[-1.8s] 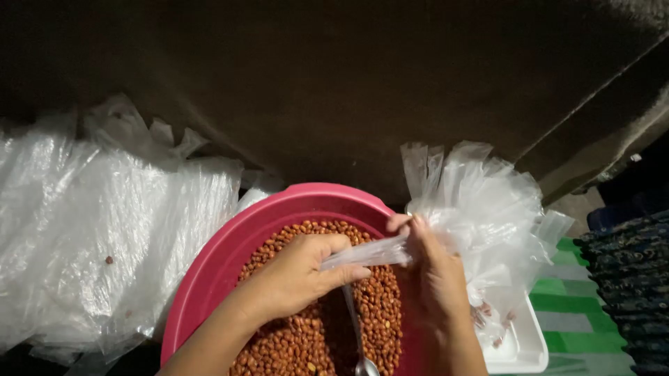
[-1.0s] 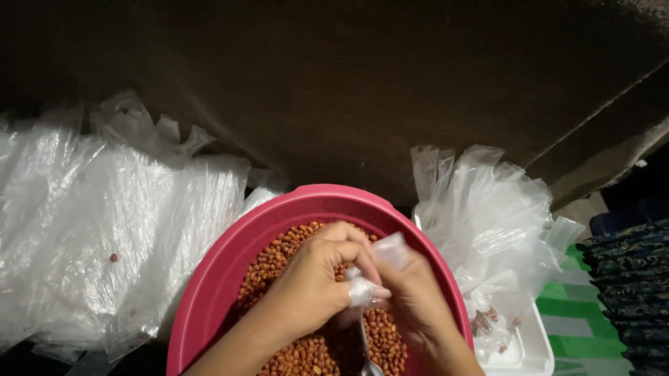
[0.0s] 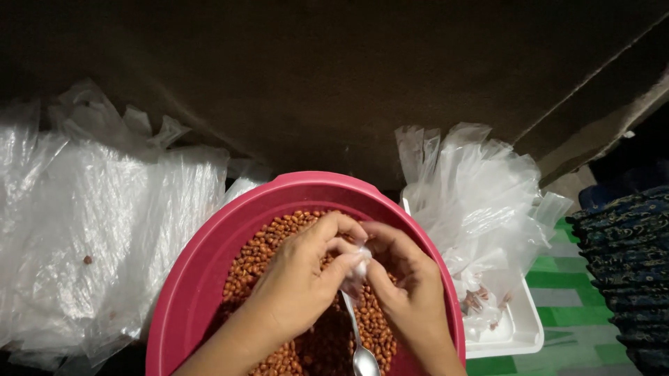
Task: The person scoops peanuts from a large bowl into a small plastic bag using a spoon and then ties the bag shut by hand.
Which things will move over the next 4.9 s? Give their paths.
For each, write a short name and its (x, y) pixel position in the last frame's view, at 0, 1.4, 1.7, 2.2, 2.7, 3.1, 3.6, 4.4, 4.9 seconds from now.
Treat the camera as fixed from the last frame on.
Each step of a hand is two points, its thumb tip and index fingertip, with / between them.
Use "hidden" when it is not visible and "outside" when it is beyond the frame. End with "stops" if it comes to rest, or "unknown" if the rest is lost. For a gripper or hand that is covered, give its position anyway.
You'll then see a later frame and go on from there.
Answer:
metal spoon: (355, 331) (350, 317) (359, 314) (346, 312) (459, 206) (448, 163) (446, 106) (388, 245) (517, 133)
small clear plastic bag: hidden (187, 158) (261, 172) (294, 201) (301, 206) (294, 203) (293, 196) (311, 212) (319, 220)
left hand: (357, 254)/(363, 242) (178, 156)/(173, 163) (250, 173)/(240, 141) (279, 193)/(280, 190) (276, 190)/(288, 197) (271, 187)/(285, 197) (255, 174)/(271, 184) (288, 200)/(296, 209) (298, 203)/(305, 212)
right hand: (364, 260)/(358, 226) (344, 309)/(350, 280) (340, 287)/(347, 261) (348, 278)/(347, 283) (535, 169)/(532, 155) (533, 122)/(531, 120) (563, 65)/(530, 81) (424, 207)/(417, 211) (623, 71)/(624, 64)

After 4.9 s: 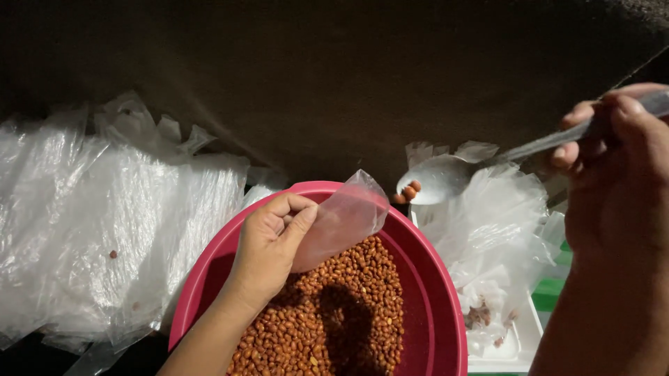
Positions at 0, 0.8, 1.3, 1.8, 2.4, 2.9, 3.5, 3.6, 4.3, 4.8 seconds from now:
metal spoon: (517, 155) (405, 262) (350, 319) stops
small clear plastic bag: (332, 227) (329, 223) (337, 220) (352, 237) (349, 244) (352, 270) (335, 244) (336, 245) (359, 255) (487, 298)
left hand: (314, 210)/(320, 219) (305, 205)/(314, 214) (325, 218)/(333, 201) (342, 254)/(339, 267) (316, 233)/(317, 232) (349, 273)/(341, 280) (329, 246)/(338, 239) (331, 248)/(337, 244) (351, 250)/(365, 226) (170, 178)/(169, 155)
right hand: (616, 103)/(618, 96) (434, 211)/(424, 215) (347, 211)/(335, 205) (379, 202)/(378, 167) (407, 242)/(396, 249) (360, 240)/(354, 242) (336, 266)/(338, 254) (341, 263)/(339, 254) (375, 257)/(370, 250) (499, 305)/(502, 302)

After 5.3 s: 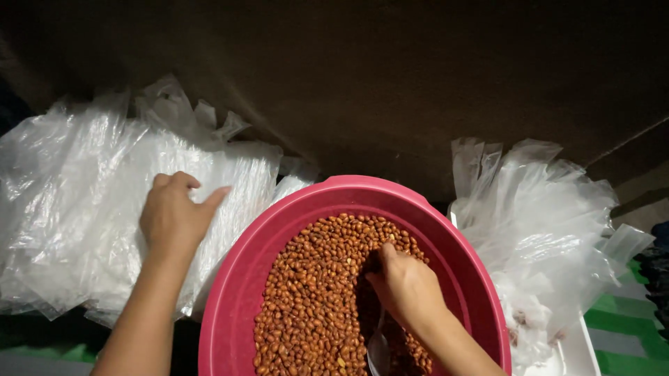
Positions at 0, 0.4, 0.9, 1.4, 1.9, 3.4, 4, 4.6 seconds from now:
metal spoon: (382, 320) (401, 318) (420, 291) (399, 271) (543, 247) (402, 286) (502, 222) (444, 279)
small clear plastic bag: hidden (210, 193) (270, 157) (324, 236) (336, 239) (327, 254) (340, 256) (333, 256)
left hand: (227, 189)/(196, 190) (204, 186)/(210, 191) (267, 174)/(254, 154) (335, 236)/(334, 234) (323, 237)/(331, 234) (356, 267)/(355, 254) (360, 271)/(364, 245) (355, 261)/(365, 247)
right hand: (370, 280)/(388, 264) (391, 281)/(405, 253) (446, 270)/(437, 275) (431, 255)/(418, 256) (641, 242)/(617, 234) (428, 252)/(416, 259) (602, 192)/(578, 188) (479, 243)/(460, 253)

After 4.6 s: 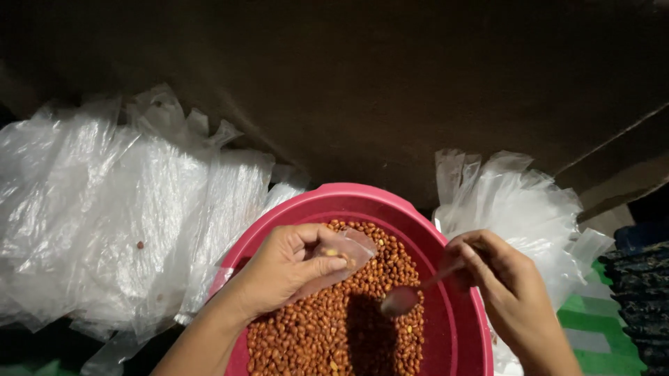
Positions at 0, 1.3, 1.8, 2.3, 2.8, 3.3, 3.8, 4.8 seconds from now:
metal spoon: (431, 281) (410, 291) (384, 300) stops
small clear plastic bag: (326, 261) (329, 262) (376, 257) (397, 230) (414, 224) (410, 233) (392, 272) (409, 269)
left hand: (347, 265)/(356, 252) (351, 267)/(356, 250) (371, 266)/(382, 236) (409, 243)/(402, 247) (403, 221)/(399, 242) (364, 235)/(370, 239) (419, 268)/(412, 270) (421, 270)/(410, 274)
right hand: (462, 247)/(444, 256) (432, 255)/(423, 257) (452, 232)/(442, 232) (447, 202)/(441, 204) (496, 200)/(493, 198) (495, 220)/(489, 224) (412, 250)/(419, 258) (414, 279)/(420, 254)

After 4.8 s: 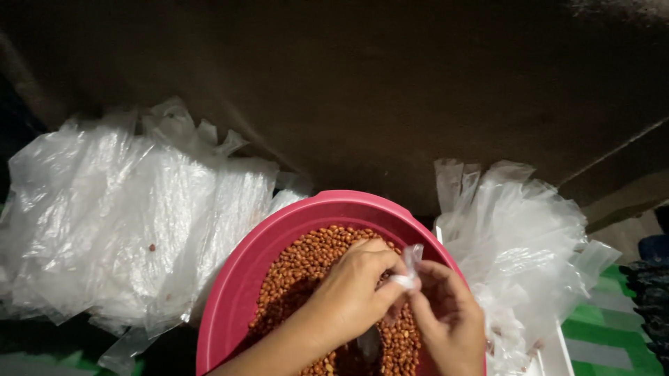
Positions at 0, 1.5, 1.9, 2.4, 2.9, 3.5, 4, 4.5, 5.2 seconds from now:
metal spoon: (368, 336) (367, 303) (369, 303) (407, 260) (379, 256) (494, 225) (482, 225) (456, 219) (413, 296)
small clear plastic bag: hidden (233, 191) (257, 165) (332, 215) (335, 244) (345, 250) stops
left hand: (413, 282)/(403, 285) (222, 186)/(219, 190) (252, 160)/(238, 148) (297, 236)/(315, 236) (332, 264)/(325, 244) (337, 273)/(332, 251) (336, 272)/(330, 251) (339, 272)/(333, 251) (338, 269)/(339, 251)
right hand: (410, 289)/(416, 265) (367, 278)/(382, 264) (361, 278)/(376, 252) (437, 244)/(433, 258) (403, 236)/(389, 239) (576, 206)/(559, 198) (567, 191)/(548, 190) (536, 183)/(516, 182) (430, 256)/(419, 256)

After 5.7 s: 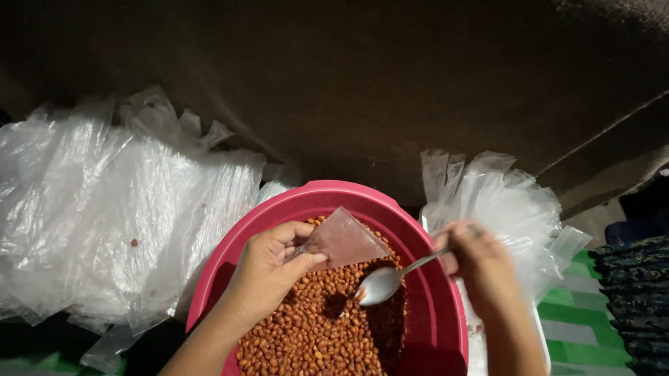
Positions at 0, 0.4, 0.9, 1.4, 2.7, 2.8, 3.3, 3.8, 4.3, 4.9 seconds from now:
metal spoon: (418, 263) (502, 205) (442, 225) (427, 256) (394, 281) (412, 268) (493, 226) (467, 226) (479, 242) (356, 295)
small clear plastic bag: (337, 243) (337, 243) (338, 245) (333, 241) (338, 247) (337, 244) (345, 255) (349, 264) stops
left hand: (328, 261)/(331, 241) (330, 261)/(332, 240) (330, 261)/(332, 243) (327, 257)/(328, 246) (327, 260)/(328, 247) (325, 259)/(328, 247) (334, 269)/(343, 256) (338, 279)/(348, 259) (328, 275)/(345, 263) (335, 273)/(342, 260)
right hand: (454, 228)/(444, 234) (594, 160)/(572, 164) (526, 217)/(492, 214) (465, 223)/(447, 235) (429, 245)/(419, 252) (457, 230)/(441, 239) (578, 192)/(560, 189) (541, 187)/(520, 193) (604, 249)/(570, 241) (402, 280)/(391, 231)

